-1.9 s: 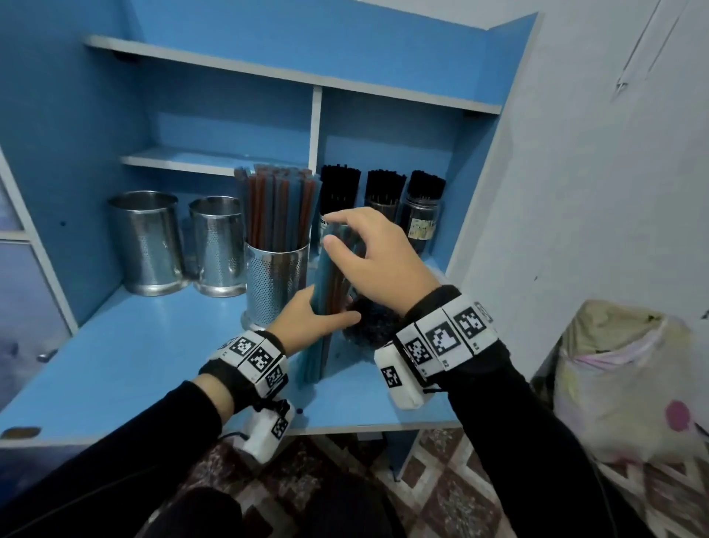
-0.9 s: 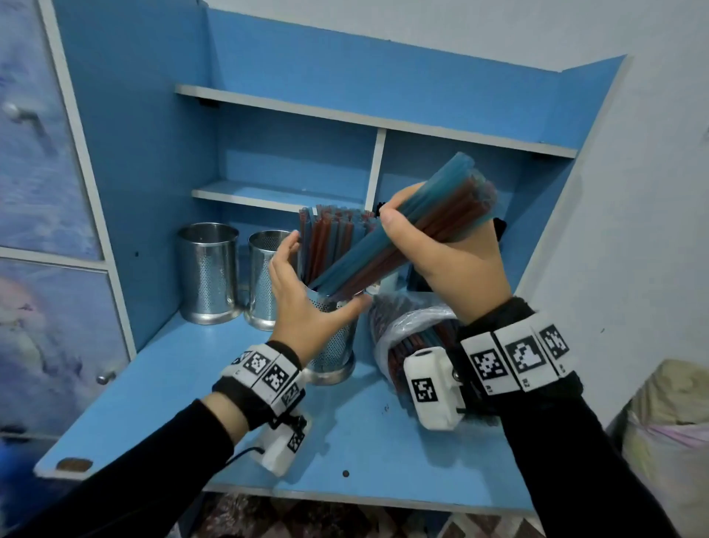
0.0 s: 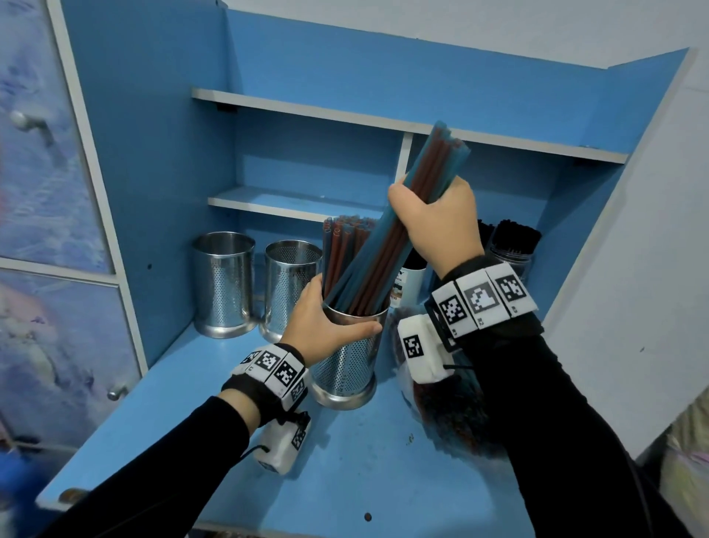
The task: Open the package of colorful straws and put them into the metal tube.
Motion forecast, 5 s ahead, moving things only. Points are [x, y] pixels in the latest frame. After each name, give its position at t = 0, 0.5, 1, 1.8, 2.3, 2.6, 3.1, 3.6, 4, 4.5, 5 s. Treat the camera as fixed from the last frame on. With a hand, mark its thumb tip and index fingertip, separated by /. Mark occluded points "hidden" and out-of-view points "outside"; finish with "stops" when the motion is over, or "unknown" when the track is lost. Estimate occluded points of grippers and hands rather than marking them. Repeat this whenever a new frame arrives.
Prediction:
perforated metal tube: [348, 359] [348, 358] [347, 356] [350, 359] [351, 360] [351, 362] [352, 362] [351, 363] [351, 360] [350, 352] [355, 311]
bundle of red and blue straws: [397, 222] [396, 224] [398, 224] [373, 238] [373, 236] [367, 264] [369, 267] [360, 271] hidden hidden hidden
left hand: [383, 325]/[340, 275] [381, 329]/[338, 276] [333, 284]/[343, 272] [373, 338]/[346, 277] [373, 340]/[342, 277] [375, 340]/[343, 277] [377, 340]/[344, 277] [374, 339]/[344, 278] [373, 338]/[343, 278] [327, 327]/[320, 273] [312, 274]/[258, 243]
right hand: [396, 185]/[404, 197] [399, 188]/[411, 196] [393, 188]/[404, 200] [345, 220]/[365, 221] [373, 198]/[383, 149] [366, 253]/[367, 214] [363, 205]/[358, 160] [344, 255]/[338, 221] [354, 270]/[405, 198] [340, 318]/[368, 292] [346, 278]/[382, 267]

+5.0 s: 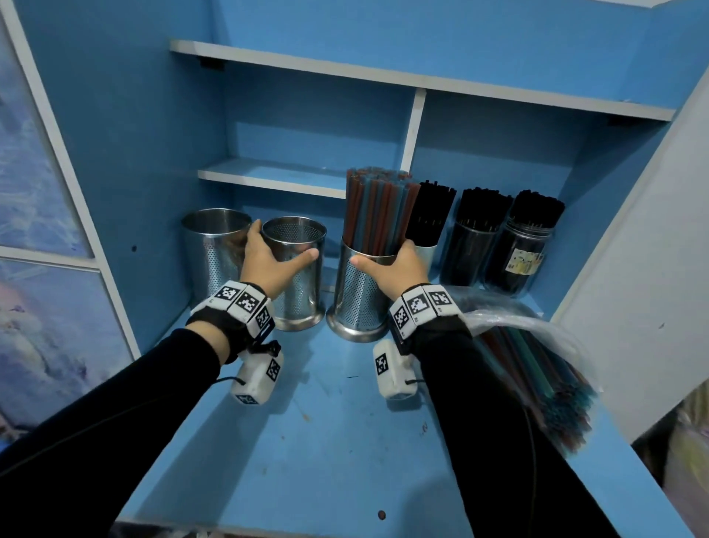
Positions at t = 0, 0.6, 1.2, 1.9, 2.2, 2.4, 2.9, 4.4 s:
perforated metal tube: [362, 293] [378, 288] stops
perforated metal tube: [295, 275] [293, 300] [342, 345] [338, 337] stops
clear plastic bag of straws: [526, 366] [526, 366] [526, 366] [531, 411] [532, 405] [536, 407] [531, 407] [506, 407]
left hand: [314, 253]/[255, 221] [308, 282]/[260, 239] [362, 324]/[296, 273] [482, 366]/[477, 322] [485, 388]/[476, 329] [485, 385]/[476, 330] [475, 362]/[478, 330] [477, 401]/[459, 385]
right hand: [352, 257]/[390, 244] [395, 247]/[405, 237] [469, 340]/[467, 356] [492, 363]/[474, 340] [520, 370]/[509, 354] [526, 376]/[519, 360] [539, 387]/[524, 367] [455, 329]/[471, 260]

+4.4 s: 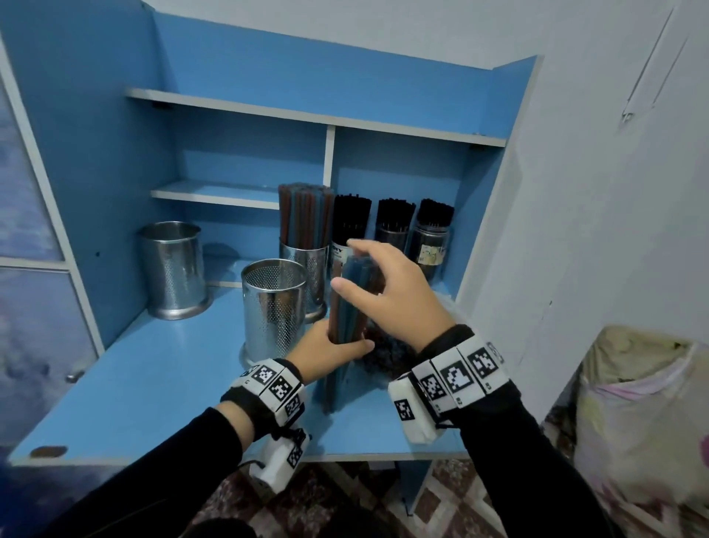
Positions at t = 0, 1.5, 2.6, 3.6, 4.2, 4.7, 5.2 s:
perforated metal tube: [274, 312] [286, 319] [285, 312] [285, 312] [285, 312] [285, 312] [288, 336]
clear plastic bag of straws: [393, 346] [393, 346] [387, 335] [415, 348] [385, 337] stops
bundle of red and blue straws: [346, 322] [282, 254] stops
bundle of red and blue straws: hidden hidden hidden [438, 316] [377, 272] [329, 315] [357, 228]
left hand: [373, 344]/[363, 337] [301, 310]/[251, 274] [366, 343]/[367, 312] [437, 333]/[445, 309] [401, 299]/[393, 279] [356, 333]/[352, 333] [322, 286]/[266, 252]
right hand: [333, 279]/[347, 239] [310, 292]/[321, 269] [390, 329]/[382, 321] [441, 338]/[423, 316] [395, 228]/[397, 176] [314, 304]/[340, 248] [326, 222]/[336, 223]

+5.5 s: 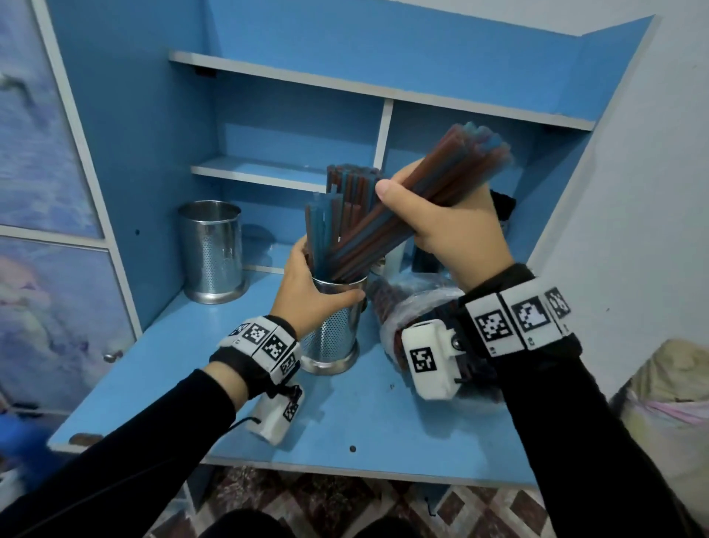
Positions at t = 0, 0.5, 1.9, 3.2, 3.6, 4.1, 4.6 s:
clear plastic bag of straws: [419, 316] [419, 316] [455, 342] [481, 372] [466, 358] stops
bundle of red and blue straws: [412, 207] [351, 220] hidden hidden hidden hidden hidden
bundle of red and blue straws: hidden hidden hidden [476, 344] [520, 277] [425, 297] [404, 316]
left hand: [365, 294]/[318, 239] [361, 295]/[325, 248] [413, 324]/[417, 314] [472, 358]/[487, 302] [508, 301]/[529, 304] [464, 320]/[448, 307] [427, 357]/[430, 350]
right hand: [380, 186]/[392, 192] [310, 196]/[337, 199] [413, 328]/[417, 318] [495, 365]/[480, 346] [546, 286]/[537, 231] [470, 223]/[471, 179] [374, 312]/[380, 286]

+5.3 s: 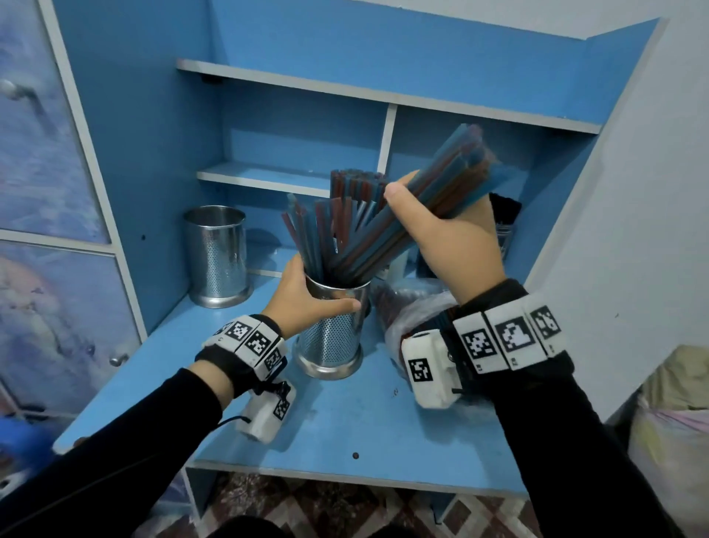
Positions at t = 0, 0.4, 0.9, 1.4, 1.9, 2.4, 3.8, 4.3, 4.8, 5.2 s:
clear plastic bag of straws: [412, 316] [412, 316] [412, 316] [412, 316] [464, 355] [464, 349] [493, 380] [433, 357] stops
bundle of red and blue straws: [412, 211] [361, 229] [346, 244] hidden hidden hidden hidden hidden hidden hidden
bundle of red and blue straws: hidden hidden hidden hidden hidden hidden [501, 340] [552, 286] [432, 287] [369, 305]
left hand: [360, 305]/[326, 252] [357, 304]/[323, 248] [358, 305]/[324, 250] [352, 308]/[306, 255] [422, 321]/[423, 312] [402, 329]/[436, 318] [516, 375]/[520, 314] [549, 311]/[560, 283] [478, 301]/[469, 279] [406, 306]/[399, 290]
right hand: [391, 186]/[395, 198] [339, 213]/[378, 202] [334, 208]/[330, 176] [434, 255]/[409, 259] [449, 341]/[472, 328] [462, 343]/[445, 314] [519, 365]/[499, 346] [562, 304]/[570, 244] [448, 233]/[442, 219] [373, 240]/[378, 205]

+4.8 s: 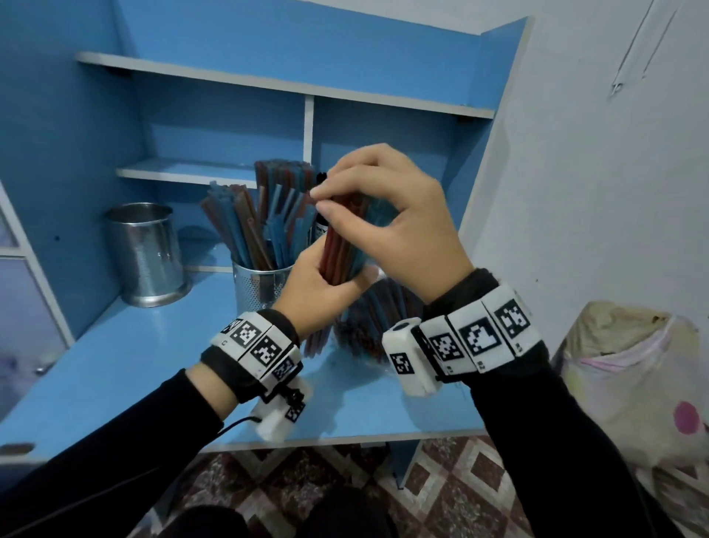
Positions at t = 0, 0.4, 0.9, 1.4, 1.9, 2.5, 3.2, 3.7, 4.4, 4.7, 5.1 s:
perforated metal tube: [260, 291] [260, 291] [260, 291] [260, 291] [260, 291] [260, 291] [267, 310] [266, 310] [266, 310] [256, 297] [256, 297]
bundle of red and blue straws: [341, 257] [291, 281] [239, 254] [229, 224] [287, 301] [318, 274] [299, 187] [268, 232] hidden hidden hidden
left hand: [376, 264]/[368, 246] [324, 278]/[315, 264] [264, 239]/[256, 233] [258, 201]/[245, 199] [323, 304]/[319, 284] [334, 315]/[339, 286] [291, 283]/[256, 240] [291, 283]/[263, 238] [286, 284]/[225, 243] [310, 272]/[299, 257] [343, 296]/[352, 289]
right hand: [330, 202]/[323, 191] [271, 215]/[274, 183] [290, 283]/[282, 275] [267, 247]/[263, 242] [259, 228]/[252, 200] [275, 281]/[274, 264] [267, 166]/[279, 176] [221, 168]/[254, 117] [321, 219]/[307, 212] [354, 296]/[360, 307] [355, 322]/[343, 308]

